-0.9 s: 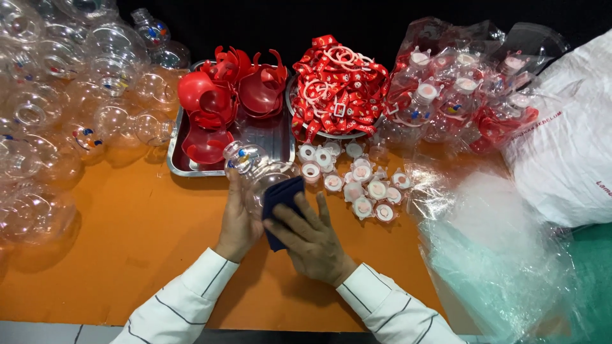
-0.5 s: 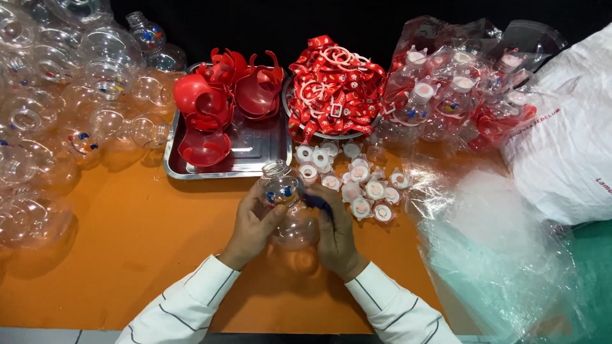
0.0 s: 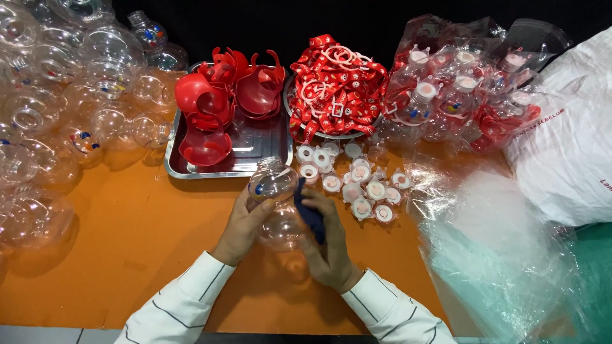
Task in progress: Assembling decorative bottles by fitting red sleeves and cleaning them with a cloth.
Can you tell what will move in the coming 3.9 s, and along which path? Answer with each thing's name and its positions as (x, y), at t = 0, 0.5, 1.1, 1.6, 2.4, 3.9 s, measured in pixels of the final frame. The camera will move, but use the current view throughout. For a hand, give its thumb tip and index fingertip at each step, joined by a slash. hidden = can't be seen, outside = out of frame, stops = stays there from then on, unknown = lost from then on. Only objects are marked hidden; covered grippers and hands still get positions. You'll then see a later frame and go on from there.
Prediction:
clear plastic bottle with cartoon face: (277, 204) (279, 199) (278, 203) (294, 201) (298, 200) (306, 221)
dark blue cloth: (310, 212) (295, 215) (314, 200) (318, 199) (291, 216) (303, 177)
left hand: (274, 200)/(279, 179) (278, 207)/(261, 169) (292, 213)/(261, 168) (296, 228)/(274, 160) (306, 241)/(269, 171) (316, 246)/(293, 181)
right hand: (301, 236)/(302, 202) (321, 194)/(294, 182) (312, 207)/(305, 195) (322, 203)/(319, 192) (290, 227)/(293, 210) (303, 191)/(309, 186)

